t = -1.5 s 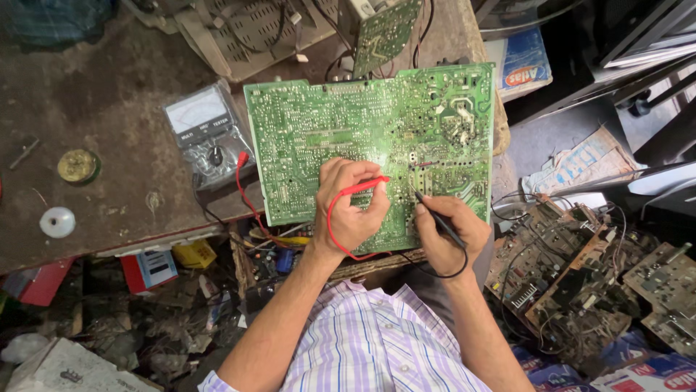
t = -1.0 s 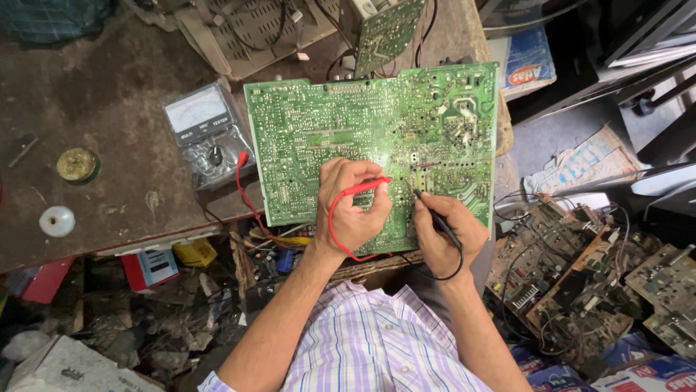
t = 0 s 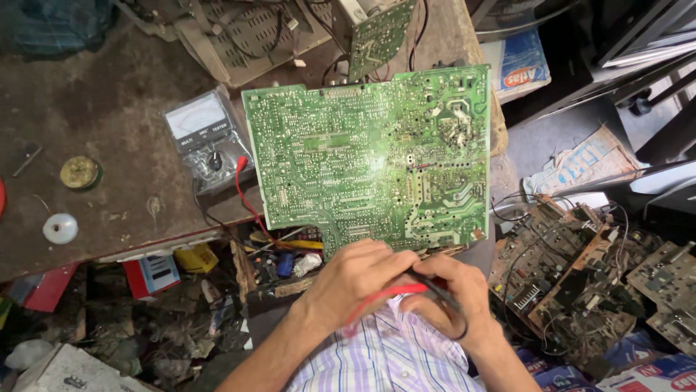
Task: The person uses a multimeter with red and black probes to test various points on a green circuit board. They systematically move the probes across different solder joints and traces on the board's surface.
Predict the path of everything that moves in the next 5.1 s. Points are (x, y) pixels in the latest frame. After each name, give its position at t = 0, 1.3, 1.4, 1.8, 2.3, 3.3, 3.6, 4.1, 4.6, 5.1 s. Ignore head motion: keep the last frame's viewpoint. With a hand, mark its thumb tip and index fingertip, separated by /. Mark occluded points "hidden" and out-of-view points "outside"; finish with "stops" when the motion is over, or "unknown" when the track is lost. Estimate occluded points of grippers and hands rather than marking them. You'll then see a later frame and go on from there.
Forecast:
red multimeter probe: (398, 290) (437, 218) (437, 217) (431, 218) (430, 218) (433, 220) (429, 218) (429, 220) (432, 221) (428, 231)
black multimeter probe: (435, 287) (365, 164) (365, 164) (362, 161) (357, 163) (362, 163) (363, 164) (363, 166) (356, 162) (357, 168)
left hand: (412, 284)/(411, 258) (377, 169)/(371, 160) (378, 169)/(372, 160) (382, 171)/(372, 154) (375, 167)/(366, 153) (379, 172)/(371, 158) (381, 172)/(371, 159) (382, 173)/(373, 160) (377, 169)/(367, 157) (378, 171)/(366, 161)
right hand: (407, 305)/(426, 272) (419, 200)/(426, 195) (419, 199)/(426, 194) (414, 198)/(419, 192) (414, 200)/(420, 193) (416, 202)/(423, 196) (413, 200)/(418, 193) (414, 198)/(419, 192) (413, 201)/(420, 196) (411, 209)/(417, 207)

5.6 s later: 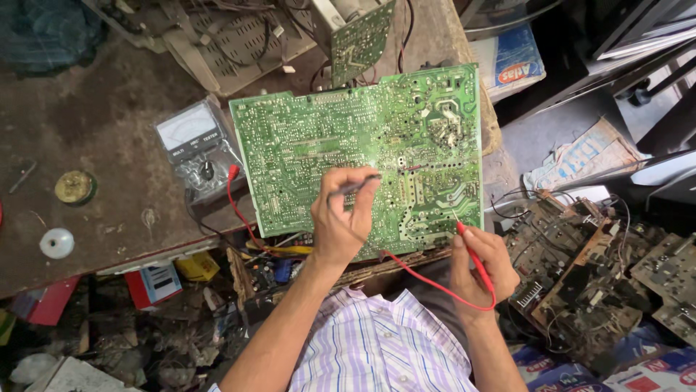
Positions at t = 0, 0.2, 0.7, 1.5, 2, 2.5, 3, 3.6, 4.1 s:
red multimeter probe: (473, 254) (464, 257) (427, 220) (410, 214) (402, 214) (409, 218) (410, 214) (411, 211) (413, 219)
black multimeter probe: (356, 186) (360, 218) (348, 188) stops
left hand: (377, 183)/(363, 175) (382, 209)/(362, 206) (366, 182)/(351, 177) (367, 183)/(353, 178) (368, 183)/(356, 179) (369, 182)/(356, 178) (369, 182)/(356, 178) (368, 183)/(356, 179) (366, 184)/(351, 177)
right hand: (460, 235)/(467, 231) (449, 234)/(457, 234) (413, 204)/(419, 199) (399, 196)/(406, 192) (394, 198)/(398, 192) (398, 199)/(402, 192) stops

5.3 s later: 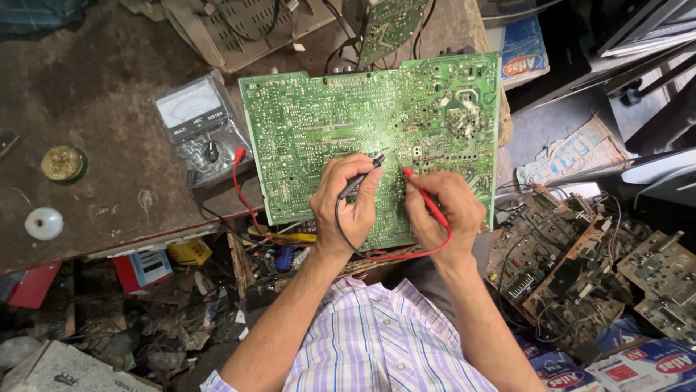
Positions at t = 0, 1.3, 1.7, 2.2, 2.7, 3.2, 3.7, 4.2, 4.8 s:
red multimeter probe: (427, 198) (436, 197) (433, 195) (430, 196) (477, 212) (473, 205) (467, 196) (467, 188) (469, 196)
black multimeter probe: (361, 177) (364, 180) (364, 178) (366, 178) (370, 177) (387, 172) (389, 171) (390, 170) (386, 162)
left hand: (375, 172)/(365, 168) (378, 175)/(369, 172) (380, 174)/(371, 168) (380, 173)/(372, 167) (386, 171)/(379, 164) (408, 169)/(397, 161) (407, 168)/(397, 160) (406, 167)/(397, 161) (406, 159)/(397, 153)
right hand: (414, 183)/(417, 178) (422, 181)/(426, 177) (418, 181)/(422, 175) (416, 183)/(416, 176) (462, 197)/(472, 191) (457, 192)/(469, 186) (447, 185)/(457, 174) (446, 178)/(453, 167) (450, 180)/(455, 173)

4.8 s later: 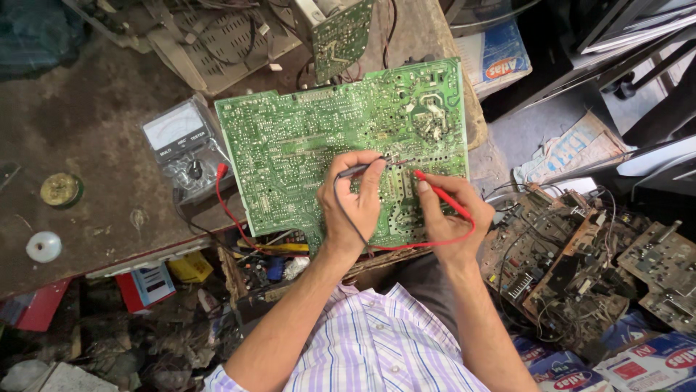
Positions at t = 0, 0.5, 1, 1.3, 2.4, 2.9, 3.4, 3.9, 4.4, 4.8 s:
red multimeter probe: (445, 196) (448, 186) (445, 182) (444, 182) (447, 182) (443, 182) (439, 183) (434, 187) (439, 190) (439, 182)

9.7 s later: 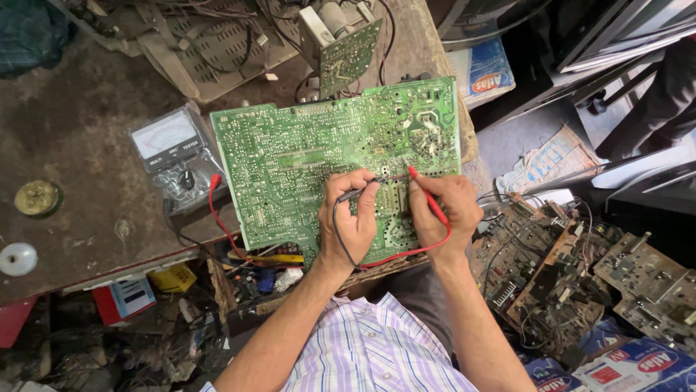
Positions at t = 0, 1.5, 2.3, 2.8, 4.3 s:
red multimeter probe: (428, 196) (431, 198) (420, 201) (460, 227) (424, 207)
right hand: (415, 183)/(419, 179) (417, 183)/(423, 182) (407, 187)/(413, 184) (448, 212)/(455, 205) (414, 197)/(420, 186)

